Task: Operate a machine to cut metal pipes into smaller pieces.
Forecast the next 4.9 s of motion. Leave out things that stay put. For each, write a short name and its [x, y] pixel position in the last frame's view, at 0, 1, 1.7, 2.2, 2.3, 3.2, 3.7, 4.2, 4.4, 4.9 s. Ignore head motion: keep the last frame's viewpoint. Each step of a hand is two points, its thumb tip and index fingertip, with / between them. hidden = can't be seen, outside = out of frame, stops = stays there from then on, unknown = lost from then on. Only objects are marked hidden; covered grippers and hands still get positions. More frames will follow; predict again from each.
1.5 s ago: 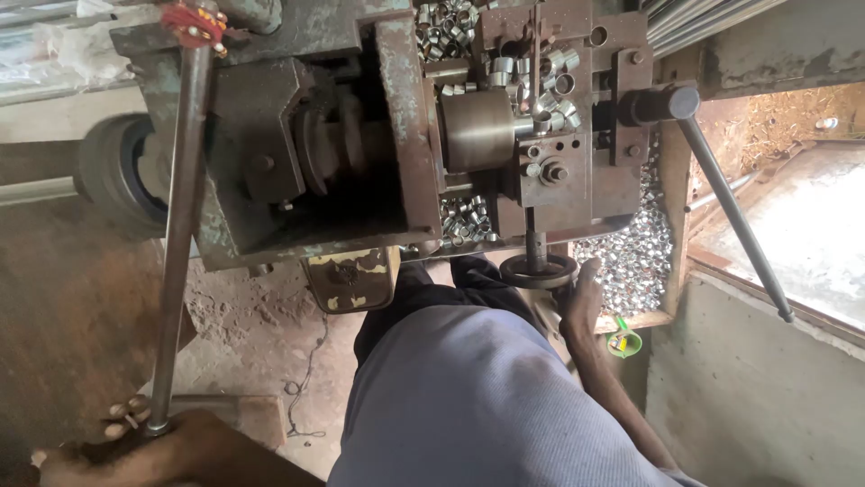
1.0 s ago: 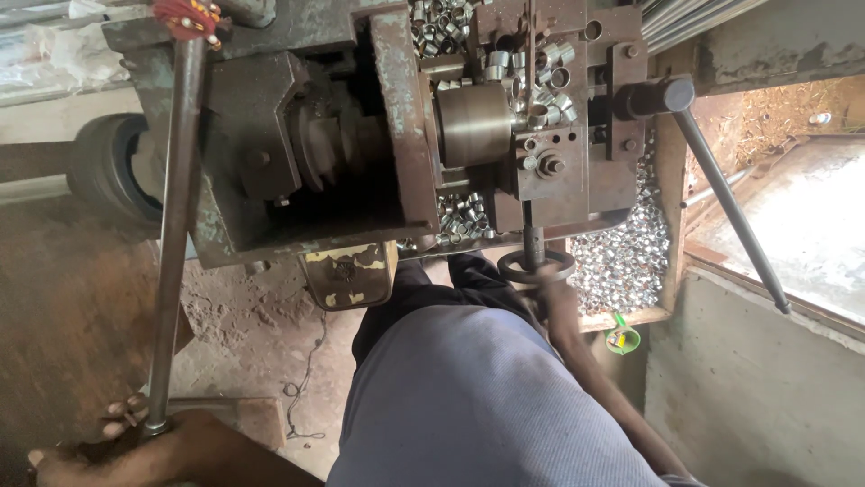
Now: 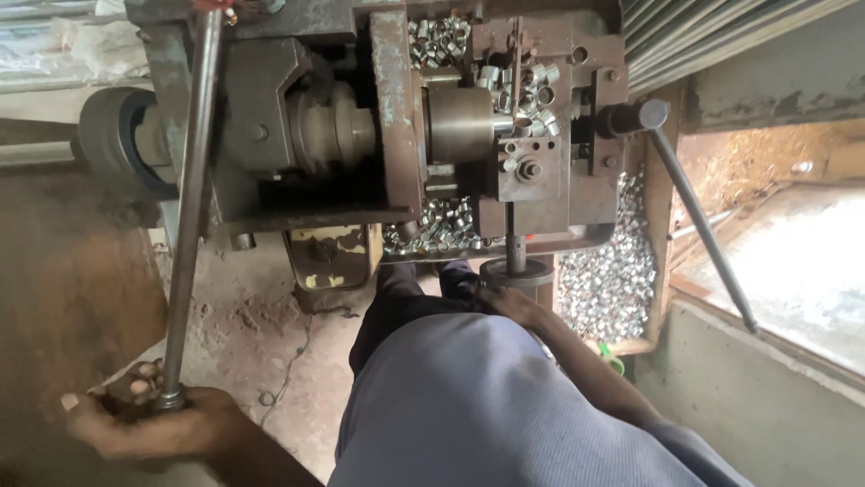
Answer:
long steel lever with red ornament: [191, 203] [176, 187] [175, 196] [165, 189] [170, 189] [187, 180] [180, 179] stops
black handwheel: [516, 272] [476, 304] stops
short steel pipe ring: hidden hidden hidden hidden hidden [495, 120] [558, 211] [490, 311] [483, 317] [484, 296]
left hand: [124, 384]/[73, 395] [201, 318]/[173, 290] [203, 327]/[174, 296] [203, 330]/[170, 302] [204, 332]/[175, 303] [213, 318]/[177, 285] [212, 327]/[179, 300] stops
right hand: [478, 288]/[481, 283] [513, 204]/[568, 106] [535, 123]/[529, 35] [528, 105]/[523, 46] [532, 101]/[531, 46] [507, 106]/[508, 95] [607, 162]/[584, 177] [564, 232]/[535, 239] [557, 235]/[532, 245] [551, 227]/[525, 241]

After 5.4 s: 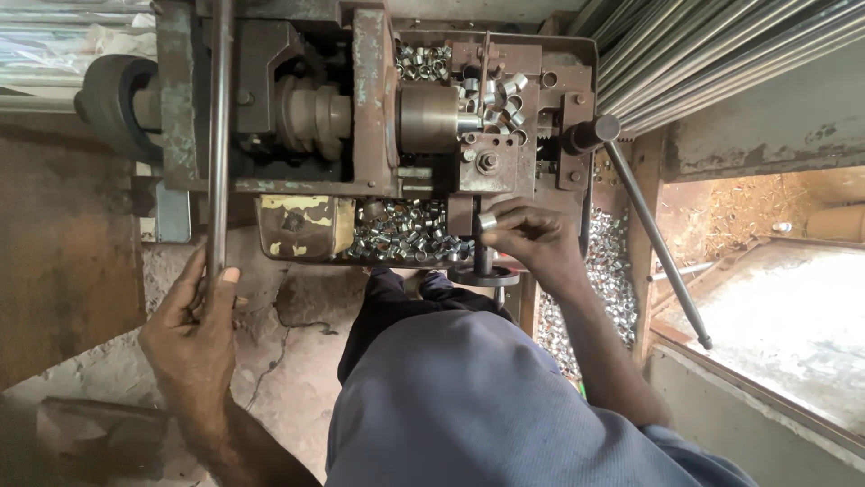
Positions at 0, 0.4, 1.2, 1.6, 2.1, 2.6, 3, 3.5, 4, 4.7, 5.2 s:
long steel lever with red ornament: [220, 138] [216, 137] [211, 139] [228, 144] [224, 148] [229, 150] [230, 150] [232, 148] [220, 142] [196, 162] [188, 159]
short steel pipe ring: [487, 221] [510, 218] [496, 213] stops
small heap of cut steel rings: [497, 104] [497, 104] [497, 104] [483, 109] [473, 107] hidden hidden hidden hidden hidden hidden
left hand: [231, 277]/[200, 247] [229, 281]/[202, 250] [226, 270]/[199, 238] [236, 275]/[211, 241] [235, 274]/[213, 241] [243, 277]/[220, 244] [241, 280]/[218, 250] [242, 282]/[224, 252] [228, 283]/[205, 252] [220, 297]/[200, 278] [219, 299]/[200, 275]
right hand: [485, 237]/[488, 234] [508, 224]/[515, 208] [521, 165]/[539, 74] [514, 129]/[516, 88] [508, 126]/[504, 97] [502, 112]/[489, 103] [538, 83]/[529, 73] [533, 4]/[490, 17] [607, 25]/[564, 43] [556, 145]/[531, 142] [513, 115]/[510, 105]

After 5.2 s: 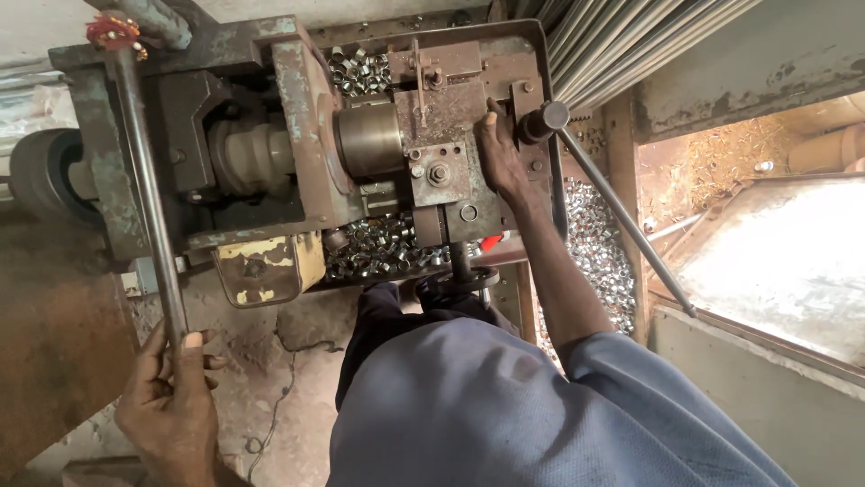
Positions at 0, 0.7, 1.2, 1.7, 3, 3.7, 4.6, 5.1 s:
long steel lever with red ornament: [149, 203] [150, 195] [159, 194] [166, 193] [188, 174] [167, 177] [177, 184] [172, 202]
left hand: [196, 341]/[176, 317] [194, 337]/[178, 315] [193, 335]/[176, 314] [196, 330]/[181, 310] [208, 317]/[190, 286] [189, 322]/[169, 275] [212, 335]/[170, 275] [225, 359]/[172, 305]
right hand: [493, 113]/[493, 98] [538, 169]/[539, 170] [615, 104]/[604, 102] [623, 157]/[593, 145] [430, 288]/[417, 278] [394, 206]/[389, 192] [403, 169]/[393, 149] [489, 260]/[507, 246]

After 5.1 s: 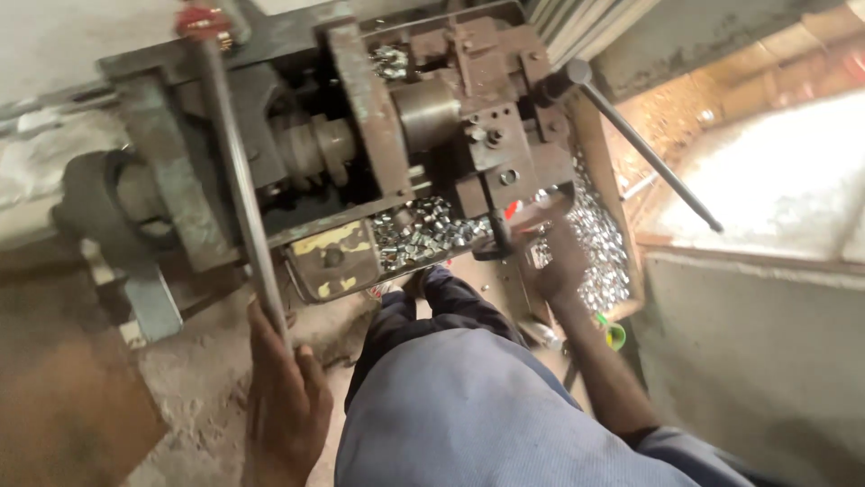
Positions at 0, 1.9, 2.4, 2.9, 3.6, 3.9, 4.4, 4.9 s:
long steel lever with red ornament: [245, 200] hidden hidden hidden [223, 111] [203, 112] outside outside
short steel pipe ring: [508, 177] [508, 177] [508, 177] [508, 177] [508, 177] [481, 161] [447, 209] [357, 262]
right hand: [520, 235]/[537, 218] [475, 196]/[468, 200] [522, 199]/[523, 206] [547, 207]/[556, 211] [501, 189]/[510, 172] [475, 180]/[486, 158] [465, 217]/[464, 200] [387, 267]/[384, 275]

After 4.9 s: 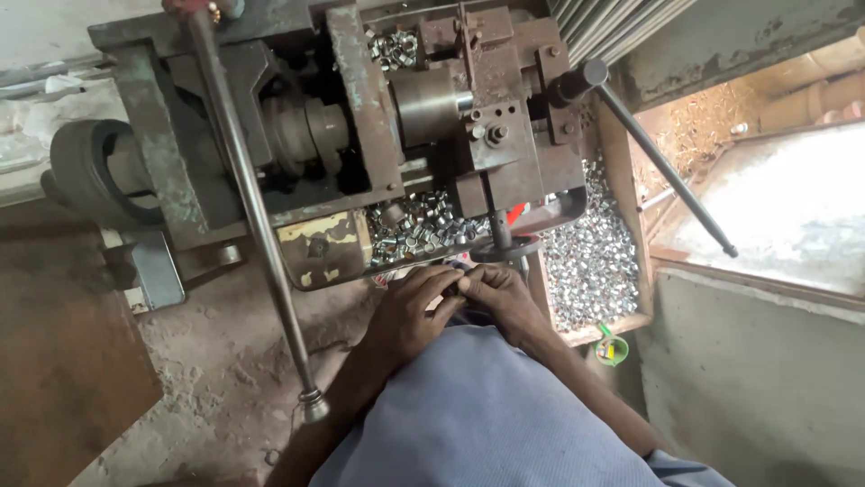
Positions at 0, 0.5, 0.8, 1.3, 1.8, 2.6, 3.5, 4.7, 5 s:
short steel pipe ring: [457, 284] [426, 272] [428, 256] [425, 234] [427, 227] [446, 237] [448, 235] [491, 256] [468, 249]
orange plastic handle: [515, 212] [515, 212] [515, 212] [509, 222] [524, 229] [543, 240] [511, 219] [500, 231] [541, 207]
left hand: [463, 301]/[460, 270] [425, 290]/[418, 264] [414, 273]/[419, 240] [420, 252]/[407, 236] [415, 236]/[431, 237] [437, 254]/[433, 222] [455, 254]/[445, 218] [510, 268]/[488, 239] [480, 252]/[457, 238]
right hand: [465, 280]/[463, 287] [553, 222]/[547, 233] [516, 214]/[526, 211] [518, 201]/[521, 206] [537, 195]/[536, 196] [543, 253]/[535, 224] [512, 238]/[528, 200] [522, 224]/[495, 210] [552, 207]/[549, 171]

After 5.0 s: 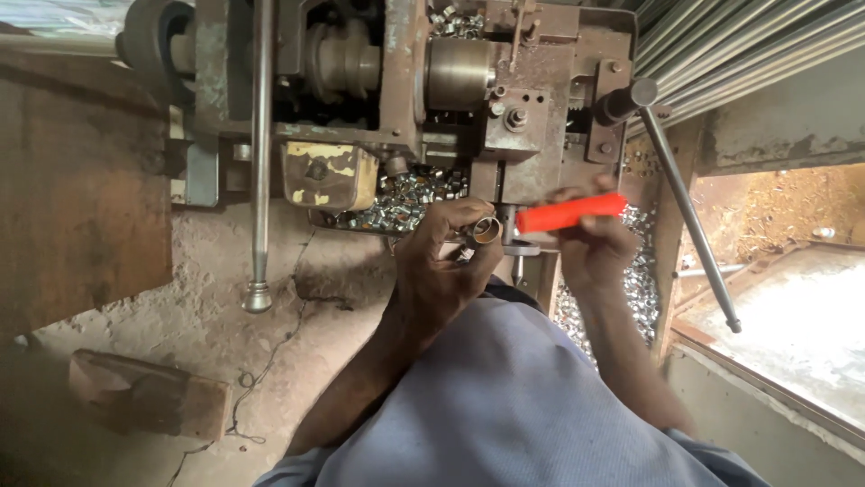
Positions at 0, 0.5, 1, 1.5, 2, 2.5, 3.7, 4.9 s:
short steel pipe ring: [485, 230] [489, 222] [487, 224] [484, 242] [500, 218] [499, 218] [490, 222] [493, 217]
orange plastic handle: [570, 212] [559, 292] [533, 287] [542, 250] [535, 254] [543, 245] [566, 235] [568, 220]
left hand: [497, 236]/[477, 214] [486, 234]/[479, 208] [487, 240]/[482, 217] [485, 249]/[484, 228] [490, 241]/[488, 219] [493, 240]/[493, 230] [484, 236]/[489, 207] [498, 231]/[497, 201]
right hand: [581, 214]/[587, 179] [521, 279]/[544, 279] [500, 274]/[522, 273] [495, 254]/[521, 252] [513, 232]/[542, 229] [517, 226]/[546, 225] [563, 209]/[580, 210] [579, 208]/[605, 205]

